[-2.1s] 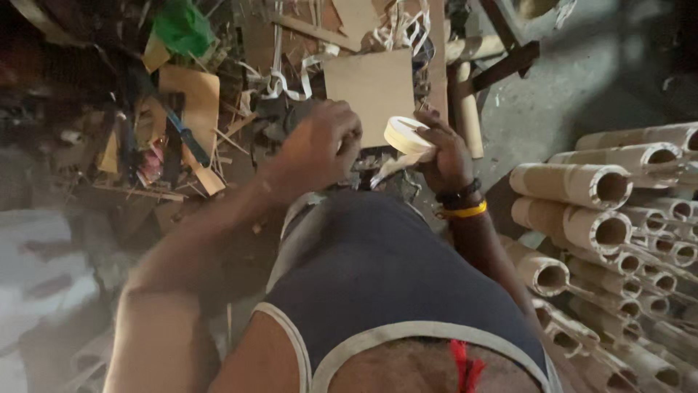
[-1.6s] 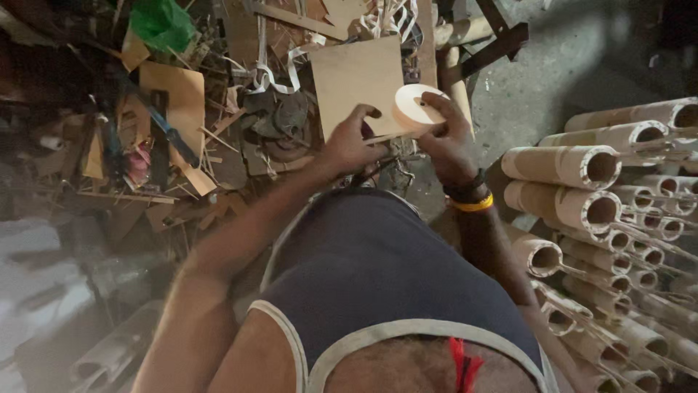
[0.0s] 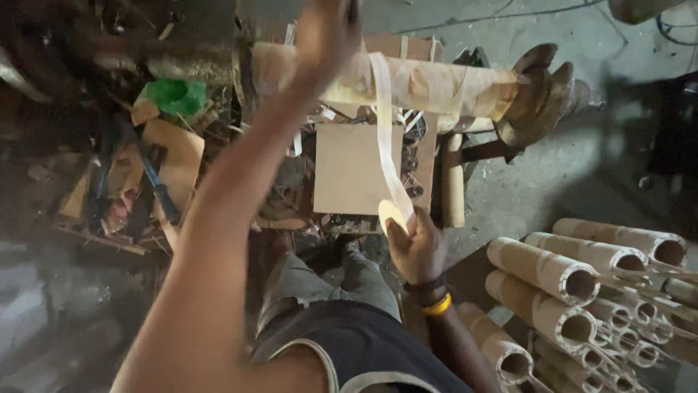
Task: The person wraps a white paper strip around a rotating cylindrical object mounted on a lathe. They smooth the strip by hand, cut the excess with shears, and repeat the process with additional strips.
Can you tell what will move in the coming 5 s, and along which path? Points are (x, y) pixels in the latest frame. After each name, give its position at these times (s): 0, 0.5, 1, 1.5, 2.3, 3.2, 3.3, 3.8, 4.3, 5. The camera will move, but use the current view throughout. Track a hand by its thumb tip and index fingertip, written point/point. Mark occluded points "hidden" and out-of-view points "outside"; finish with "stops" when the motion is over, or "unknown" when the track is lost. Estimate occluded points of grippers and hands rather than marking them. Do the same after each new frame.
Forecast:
roll of white tape: (393, 218) (379, 228) (377, 200) (373, 213) (333, 229) (330, 234) (330, 232) (332, 204) (332, 173) (327, 162)
tape-wrapped lathe cylinder: (387, 83) (387, 83) (387, 83) (387, 83) (382, 75) hidden hidden hidden (374, 72) (438, 85)
right hand: (390, 221)/(404, 214) (378, 227)/(388, 213) (377, 193)/(386, 177) (375, 203)/(378, 183) (334, 209)/(347, 195) (331, 230)/(344, 213) (329, 230)/(340, 212) (330, 201)/(341, 185) (337, 149)/(350, 139) (326, 151)/(351, 119)

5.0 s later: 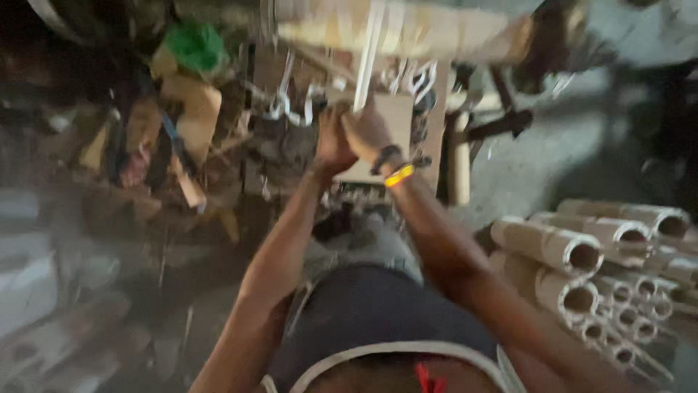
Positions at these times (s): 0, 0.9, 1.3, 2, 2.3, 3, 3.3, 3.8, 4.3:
roll of white tape: (349, 122) (345, 147) (352, 124) (355, 94) (342, 105) (353, 117) (346, 121) (357, 125) (366, 133)
square tan cardboard sheet: (376, 138) (371, 138) (384, 111) (342, 74) (342, 78) (356, 73) (352, 71) (346, 61) (347, 66)
left hand: (378, 133)/(361, 96) (356, 150)/(343, 112) (372, 126)/(354, 108) (364, 104)/(353, 74) (356, 116)/(343, 88) (358, 125)/(346, 98) (352, 133)/(343, 107) (366, 131)/(354, 108) (368, 133)/(351, 111)
right hand: (348, 111)/(373, 81) (361, 187)/(356, 145) (417, 117)/(415, 104) outside (366, 11)/outside (393, 60)/(409, 39) (390, 70)/(452, 39) (363, 86)/(391, 13) (364, 90)/(398, 8)

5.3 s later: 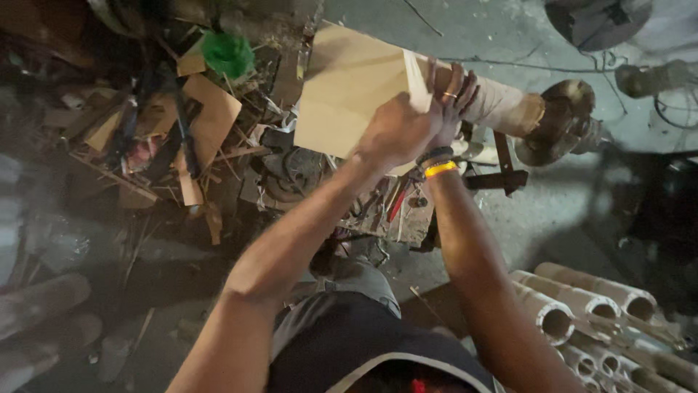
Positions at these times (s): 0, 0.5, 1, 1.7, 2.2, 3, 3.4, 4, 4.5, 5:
roll of white tape: (418, 106) (372, 145) (424, 50) (358, 156) (357, 155) (363, 157) (364, 162) (368, 168) (368, 170) (371, 172)
square tan cardboard sheet: (371, 96) (377, 96) (378, 113) (376, 95) (377, 102) (383, 109) (375, 105) (370, 104) (365, 104) (363, 106)
left hand: (435, 106)/(413, 111) (383, 152)/(366, 131) (453, 51)/(443, 49) (373, 159)/(349, 136) (366, 157)/(346, 132) (371, 164)/(355, 150) (373, 169)/(357, 152) (379, 167)/(366, 157) (374, 177)/(365, 154) (388, 168)/(366, 147)
right hand: (391, 118)/(437, 52) (388, 118)/(427, 57) (382, 118)/(415, 75) (384, 118)/(431, 53) (403, 111)/(477, 99) (417, 115)/(443, 118) (407, 102)/(439, 66) (399, 132)/(430, 64) (395, 128)/(426, 59) (403, 124)/(428, 60)

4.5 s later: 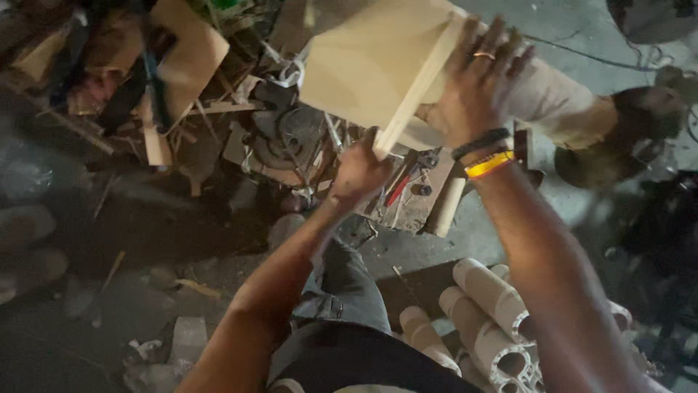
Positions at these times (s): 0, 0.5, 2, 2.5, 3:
square tan cardboard sheet: (387, 68) (384, 70) (409, 80) (396, 75) (427, 69)
left hand: (382, 160)/(375, 129) (402, 155)/(379, 123) (381, 170)/(384, 141) (391, 148)/(380, 119) (380, 146)/(376, 118)
right hand: (418, 104)/(479, 19) (429, 102)/(483, 21) (454, 102)/(479, 56) (465, 75)/(491, 41) (483, 133)/(493, 111)

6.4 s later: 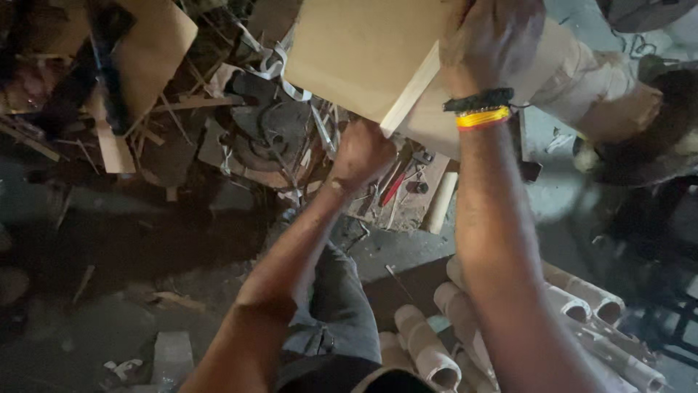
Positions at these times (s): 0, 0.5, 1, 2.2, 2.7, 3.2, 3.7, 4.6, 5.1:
roll of white tape: (382, 133) (390, 114) (390, 108) (404, 79) (412, 64) (419, 66) (427, 68) (406, 77) (394, 81)
square tan cardboard sheet: (409, 60) hidden hidden (428, 11) outside (477, 16) (454, 1) stops
tape-wrapped lathe cylinder: (594, 90) (594, 90) (594, 90) (583, 82) (576, 81) (583, 89) stops
left hand: (386, 133)/(391, 119) (397, 114)/(399, 107) (394, 114)/(394, 96) (408, 80)/(405, 61) (421, 61)/(412, 44) (445, 55)/(421, 51) (450, 68)/(433, 61) (398, 122)/(391, 49) (223, 6)/outside

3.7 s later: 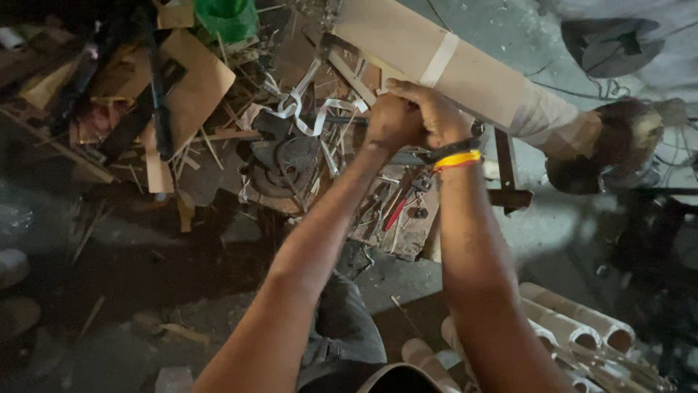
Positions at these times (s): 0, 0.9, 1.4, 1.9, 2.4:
roll of white tape: (420, 109) (403, 116) (394, 120) stops
left hand: (439, 109)/(425, 104) (398, 153)/(390, 95) (259, 65)/(237, 30) (270, 28)/outside outside
right hand: (391, 78)/(382, 79) (398, 93)/(396, 97) (400, 89)/(415, 92) (401, 88)/(410, 104) (401, 87)/(410, 83)

